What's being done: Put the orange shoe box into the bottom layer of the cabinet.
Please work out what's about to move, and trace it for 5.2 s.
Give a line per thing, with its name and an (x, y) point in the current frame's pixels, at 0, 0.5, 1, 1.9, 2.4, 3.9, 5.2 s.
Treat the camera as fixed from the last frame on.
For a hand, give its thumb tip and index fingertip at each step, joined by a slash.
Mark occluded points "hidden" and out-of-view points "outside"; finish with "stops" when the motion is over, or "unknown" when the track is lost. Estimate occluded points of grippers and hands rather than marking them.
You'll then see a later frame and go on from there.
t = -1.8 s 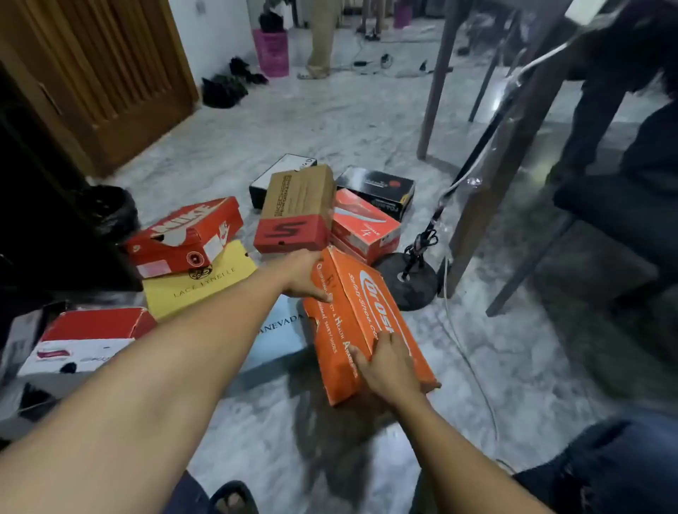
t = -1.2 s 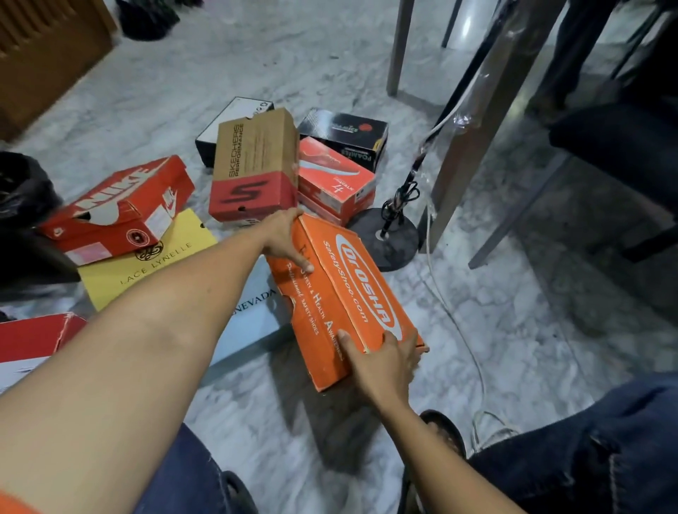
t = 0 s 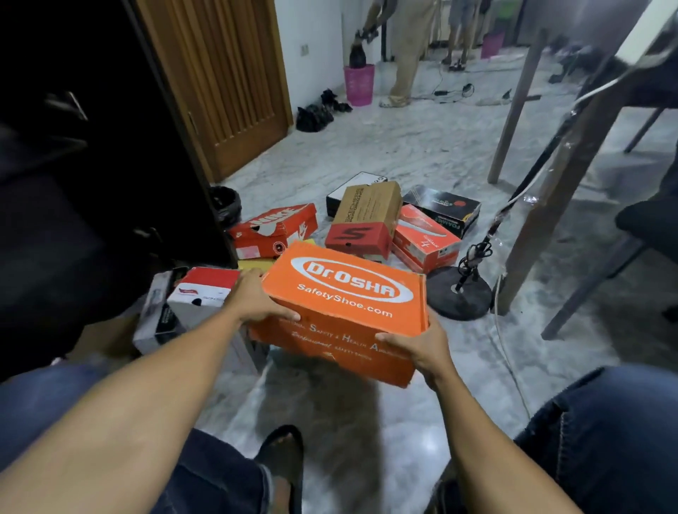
orange Dr.OSHA shoe box: (341, 311) (248, 266) (63, 236) outside (6, 312) outside outside
left hand: (303, 318)/(268, 277) (227, 288)/(191, 240) (66, 265)/outside outside (1, 355)/outside outside (69, 259)/(33, 249)
right hand: (375, 329)/(407, 300) (318, 277)/(348, 233) (177, 235)/(213, 190) (64, 257)/(69, 227) (63, 297)/(74, 279) (33, 312)/(27, 288) (113, 231)/(126, 189)

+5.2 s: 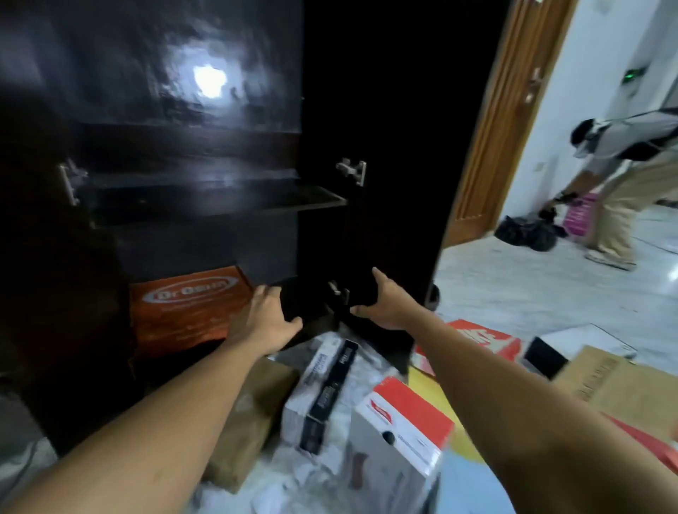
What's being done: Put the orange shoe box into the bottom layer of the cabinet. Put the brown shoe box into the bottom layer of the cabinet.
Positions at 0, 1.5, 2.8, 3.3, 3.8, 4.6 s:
brown and red Skechers shoe box: (620, 401) (661, 420) (669, 417) outside (662, 271) (277, 300)
left hand: (302, 318)/(279, 290) outside/(643, 447) (656, 468)/(573, 411) (664, 372)/(577, 302) (565, 300)/(453, 215) (248, 332)/(197, 290)
right hand: (351, 309)/(378, 267) outside outside outside outside (316, 296)/(325, 267)

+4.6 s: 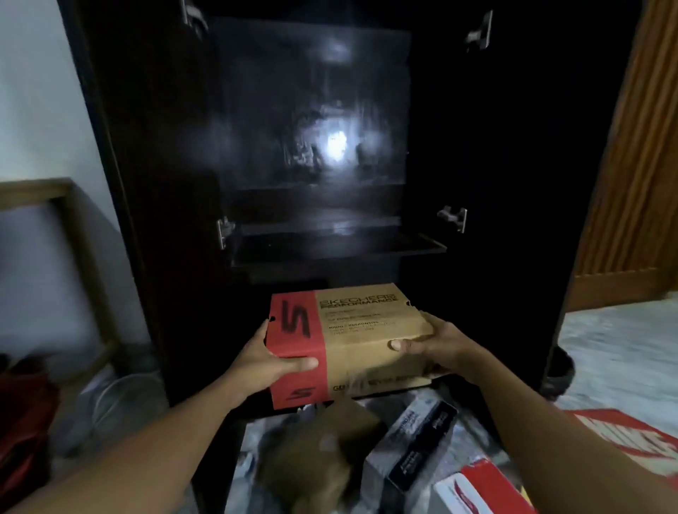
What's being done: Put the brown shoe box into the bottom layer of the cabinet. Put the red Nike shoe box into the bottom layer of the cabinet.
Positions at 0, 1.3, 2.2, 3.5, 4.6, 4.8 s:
brown and red Skechers shoe box: (347, 341) (309, 330) (299, 312) (304, 302) stops
red Nike shoe box: (625, 440) (625, 440) (625, 440) (625, 440) (642, 461) (643, 463)
left hand: (320, 367)/(289, 323) (272, 342)/(258, 333) (279, 333)/(250, 311) outside/(643, 391) (666, 466)/(578, 433) (657, 472)/(582, 436)
right hand: (389, 343)/(403, 315) (326, 335)/(347, 326) (329, 335)/(330, 314) outside outside outside

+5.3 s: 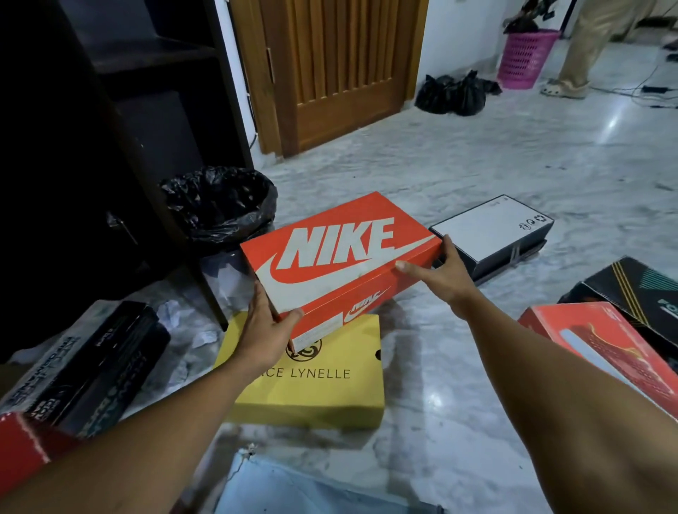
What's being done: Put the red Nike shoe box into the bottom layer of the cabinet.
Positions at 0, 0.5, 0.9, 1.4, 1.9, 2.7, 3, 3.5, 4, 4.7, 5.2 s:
red Nike shoe box: (339, 265) (356, 277) (380, 259) hidden hidden outside outside outside outside outside outside
left hand: (304, 305)/(273, 272) (324, 320)/(286, 270) (334, 295)/(289, 240) unknown
right hand: (397, 265)/(430, 239) (418, 303)/(430, 258) (454, 282)/(464, 237) unknown

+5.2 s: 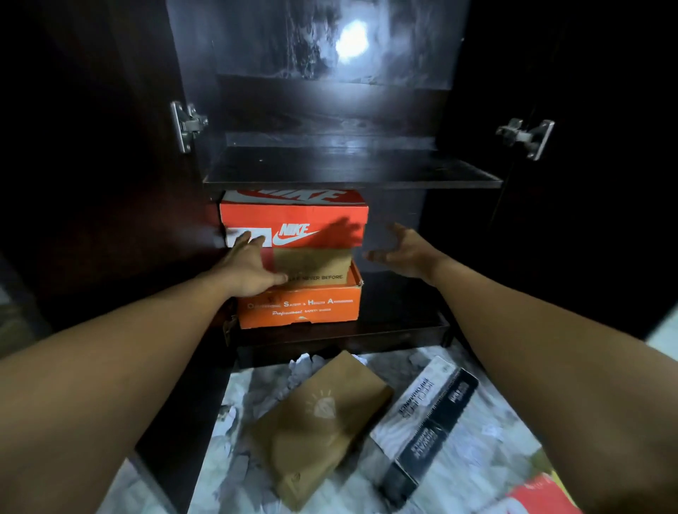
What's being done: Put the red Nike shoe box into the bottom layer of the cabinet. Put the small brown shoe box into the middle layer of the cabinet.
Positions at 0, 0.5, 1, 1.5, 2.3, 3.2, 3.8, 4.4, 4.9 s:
small brown shoe box with diamond logo: (320, 424) (320, 424) (320, 424) (318, 419) (310, 415) (335, 331) (454, 176) (461, 188) (474, 159)
left hand: (289, 274)/(260, 232) (452, 377)/(396, 294) (415, 442)/(364, 336) (311, 444)/(279, 388) (277, 482)/(247, 450) (325, 381)/(263, 346) (459, 195)/(359, 136) (431, 180)/(385, 143) (500, 180)/(428, 140)
right hand: (354, 261)/(373, 232) (568, 340)/(591, 270) (633, 486)/(631, 360) (346, 443)/(354, 441) (346, 394)/(370, 364) (374, 365)/(406, 308) (577, 217)/(657, 110) (514, 201)/(574, 177) (547, 167)/(523, 167)

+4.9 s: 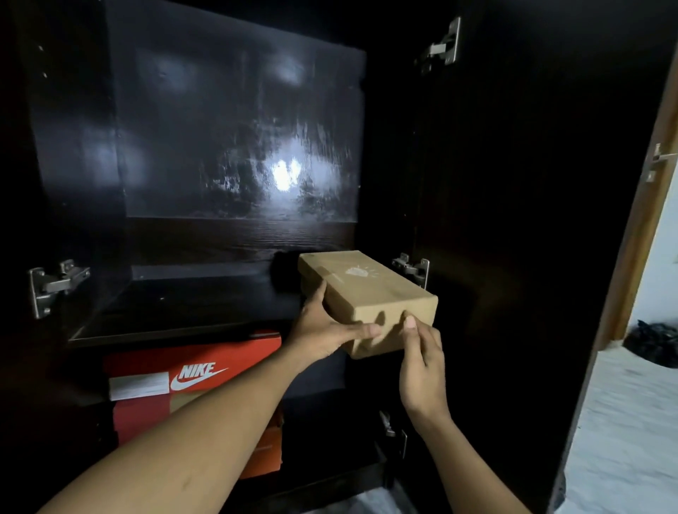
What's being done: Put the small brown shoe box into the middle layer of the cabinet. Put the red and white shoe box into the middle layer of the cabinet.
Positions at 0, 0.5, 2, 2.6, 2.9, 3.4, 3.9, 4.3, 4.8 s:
left hand: (378, 328)/(323, 281) (344, 321)/(337, 279) (364, 433)/(307, 370) outside outside outside outside outside outside
right hand: (412, 320)/(401, 311) (400, 306)/(419, 282) (468, 439)/(491, 372) unknown

